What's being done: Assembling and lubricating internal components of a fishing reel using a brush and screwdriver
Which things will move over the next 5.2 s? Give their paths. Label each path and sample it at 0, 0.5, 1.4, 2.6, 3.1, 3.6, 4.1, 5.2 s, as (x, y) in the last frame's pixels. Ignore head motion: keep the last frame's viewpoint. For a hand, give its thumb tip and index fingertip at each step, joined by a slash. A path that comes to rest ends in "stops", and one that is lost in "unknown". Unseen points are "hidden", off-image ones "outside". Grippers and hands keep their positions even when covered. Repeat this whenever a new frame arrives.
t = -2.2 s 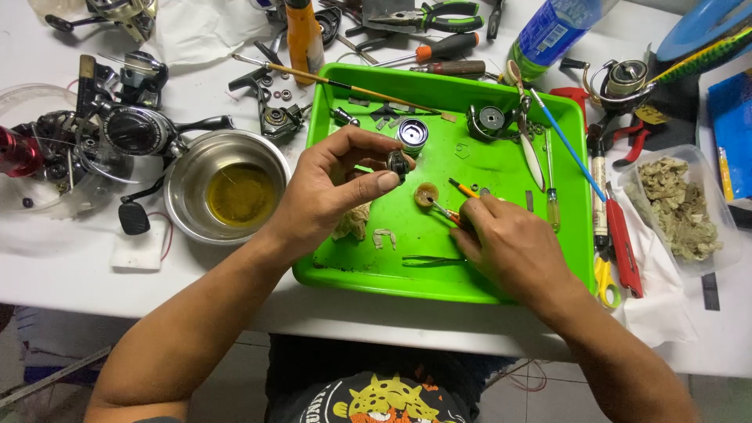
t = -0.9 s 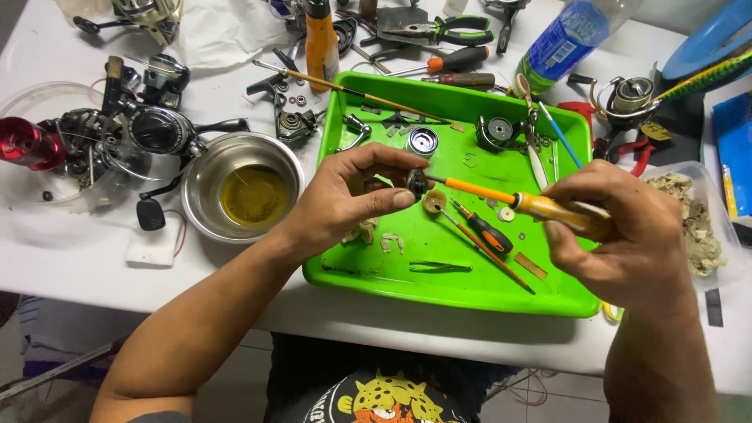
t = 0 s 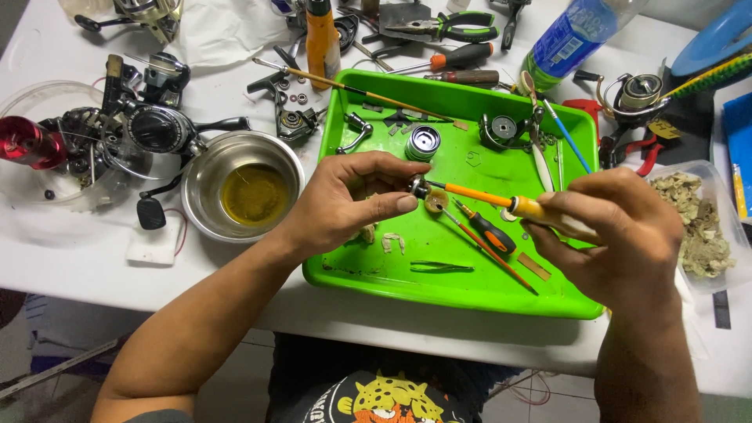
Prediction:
yellow-orange screwdriver: (515, 204) (511, 203) (505, 208) (498, 211) (499, 213) (496, 219) (494, 222) (515, 208)
left hand: (411, 205)/(424, 170) (414, 208)/(423, 167) (415, 211)/(425, 172) (416, 213)/(427, 177) (415, 214)/(427, 177) (416, 214)/(428, 179) (416, 214)/(428, 181) (407, 194)/(419, 155)
right hand: (525, 216)/(548, 200) (523, 217)/(537, 196) (509, 226)/(525, 201) (496, 247)/(526, 206) (500, 231)/(518, 210) (492, 248)/(508, 223) (489, 246)/(503, 221) (515, 222)/(517, 204)

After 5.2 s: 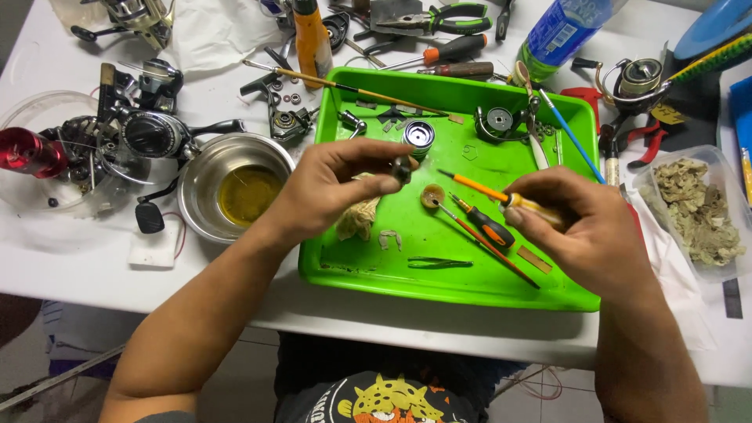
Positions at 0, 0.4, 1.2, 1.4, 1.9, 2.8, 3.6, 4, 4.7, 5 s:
round black reel drag knob: (401, 169) (402, 176) (405, 181) (404, 180) (405, 176) (408, 187) stops
yellow-orange screwdriver: (509, 200) (489, 211) (487, 214) (486, 213) stops
left hand: (397, 190)/(408, 150) (389, 186)/(414, 154) (396, 195)/(413, 161) (395, 195)/(412, 161) (398, 195)/(410, 159) (404, 205)/(415, 170) (407, 209)/(417, 177) stops
right hand: (509, 214)/(512, 196) (488, 228)/(497, 208) (486, 226)/(493, 208) (486, 225)/(493, 209) (486, 213)/(485, 206) (474, 239)/(492, 202) (471, 254)/(487, 210) (472, 251)/(487, 205) (485, 226)/(485, 214) (476, 231)/(488, 211)

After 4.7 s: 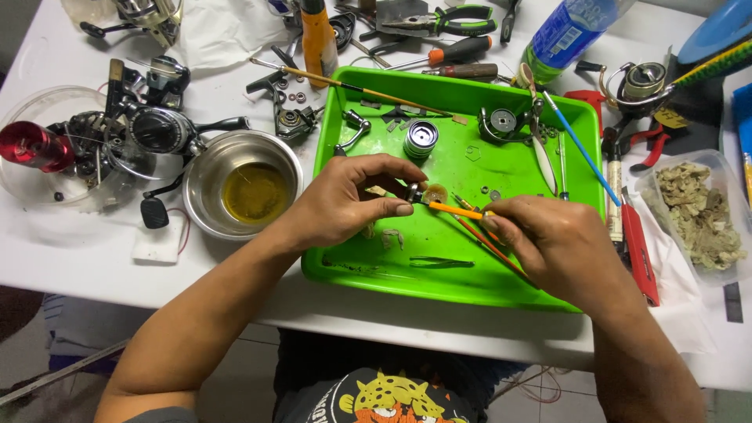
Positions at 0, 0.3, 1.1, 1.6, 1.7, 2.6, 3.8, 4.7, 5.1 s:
yellow-orange screwdriver: (483, 216) (484, 215) (481, 224) (481, 222) (480, 221) (498, 217) (489, 203) (485, 213) (490, 205)
left hand: (412, 211)/(423, 179) (412, 211)/(423, 179) (414, 211)/(424, 180) (413, 211)/(423, 181) (412, 211)/(423, 182) (408, 198)/(422, 164) (407, 202)/(425, 169) (410, 205)/(422, 170) (409, 196)/(423, 164)
right hand: (489, 227)/(488, 215) (480, 232)/(491, 212) (477, 258)/(493, 222) (476, 249)/(486, 220) (476, 240)/(481, 222) (499, 231)/(493, 217) (497, 207)/(490, 202) (488, 230)/(483, 207) (491, 222)/(488, 201)

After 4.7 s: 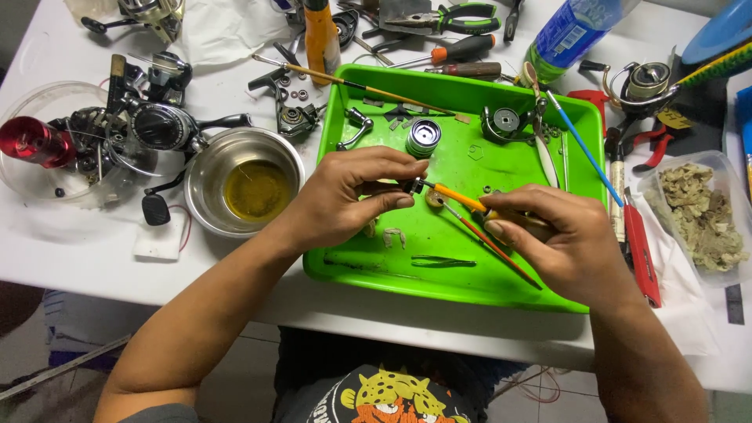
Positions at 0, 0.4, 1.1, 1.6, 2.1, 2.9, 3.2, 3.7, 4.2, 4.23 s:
round black reel drag knob: (415, 184) (416, 177) (410, 170) (412, 175) (410, 171) (384, 156) (402, 176) (443, 170) (444, 182) (442, 181)
yellow-orange screwdriver: (488, 211) (494, 203) (477, 208) (475, 207) (469, 207) (419, 240) stops
crumpled beige rag: (367, 227) (367, 227) (367, 227) (367, 227) (367, 227) (367, 227) (367, 227) (371, 208) (388, 190) (390, 184)
left hand: (412, 203)/(425, 167) (411, 194)/(426, 162) (401, 174)/(423, 154) (404, 186)/(417, 159) (404, 185)/(416, 157) (366, 148)/(390, 113) (385, 173)/(409, 122) (380, 208)/(378, 193) (387, 189)/(376, 178) (389, 186)/(376, 176)
right hand: (491, 229)/(486, 205) (493, 221)/(491, 199) (480, 220)/(476, 205) (486, 211)/(469, 209) (479, 217)/(465, 204) (425, 244)/(428, 217) (401, 212)/(409, 153) (437, 193)/(447, 156) (441, 200)/(443, 161) (441, 201)/(442, 162)

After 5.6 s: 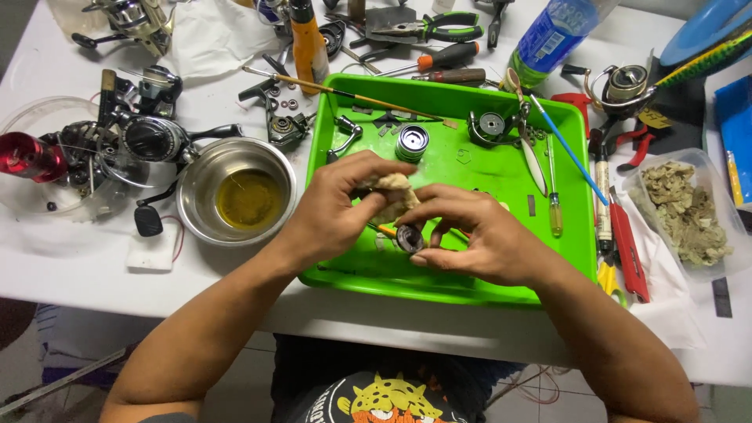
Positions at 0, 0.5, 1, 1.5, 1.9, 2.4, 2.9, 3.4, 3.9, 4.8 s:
round black reel drag knob: (409, 239) (409, 225) (428, 191) (538, 127) (511, 151) (505, 168) (511, 174) stops
crumpled beige rag: (394, 195) (396, 197) (383, 179) (374, 185) (377, 196) (375, 198) (373, 196) stops
left hand: (397, 191)/(414, 164) (399, 203)/(393, 203) (370, 180)/(394, 163) (368, 188)/(380, 182) (373, 202)/(378, 187) (380, 208)/(395, 183) (379, 205)/(384, 181) (377, 208)/(381, 181) stops
right hand: (414, 257)/(397, 218) (412, 244)/(407, 212) (423, 209)/(423, 171) (520, 151)/(538, 111) (508, 172)/(509, 136) (506, 177)/(512, 154) (509, 182)/(521, 160) (511, 188)/(510, 177) (491, 198)/(487, 178) (447, 147)/(450, 129)

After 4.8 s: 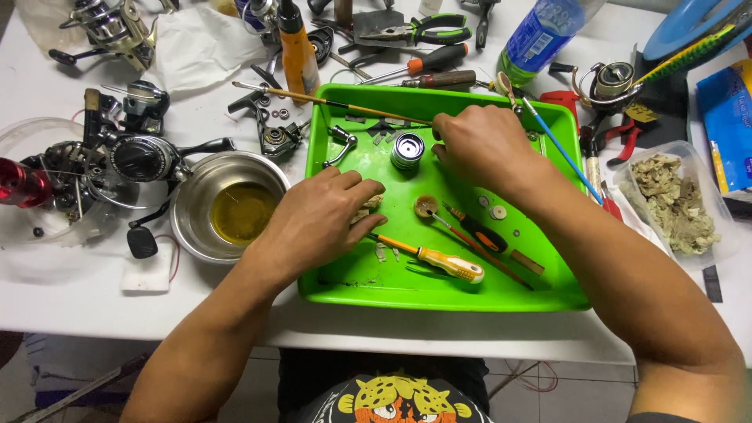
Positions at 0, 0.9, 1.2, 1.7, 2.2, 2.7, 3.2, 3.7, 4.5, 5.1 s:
small gray metal washer: (483, 201) (486, 202) (464, 186) (427, 158) (427, 158) (427, 158) (427, 158) (427, 158) hidden hidden
pale round drag washer: (498, 211) (498, 211) (498, 211) (498, 211) (499, 214) (500, 217) (478, 187) (438, 192) (442, 167) hidden
left hand: (379, 218)/(376, 194) (383, 219)/(381, 194) (386, 217)/(379, 193) (381, 219)/(382, 192) (381, 219)/(382, 194) (381, 219)/(382, 192) (409, 206)/(417, 168) (433, 192)/(431, 144) (436, 167)/(432, 159) (391, 135)/(386, 134)
right hand: (443, 152)/(445, 133) (493, 199)/(489, 185) (439, 149)/(444, 141) (507, 198)/(503, 184) (500, 222)/(504, 205) (505, 221)/(499, 201) (483, 194)/(480, 185) (459, 190)/(447, 184) (452, 170)/(447, 169) (417, 128)/(403, 124)

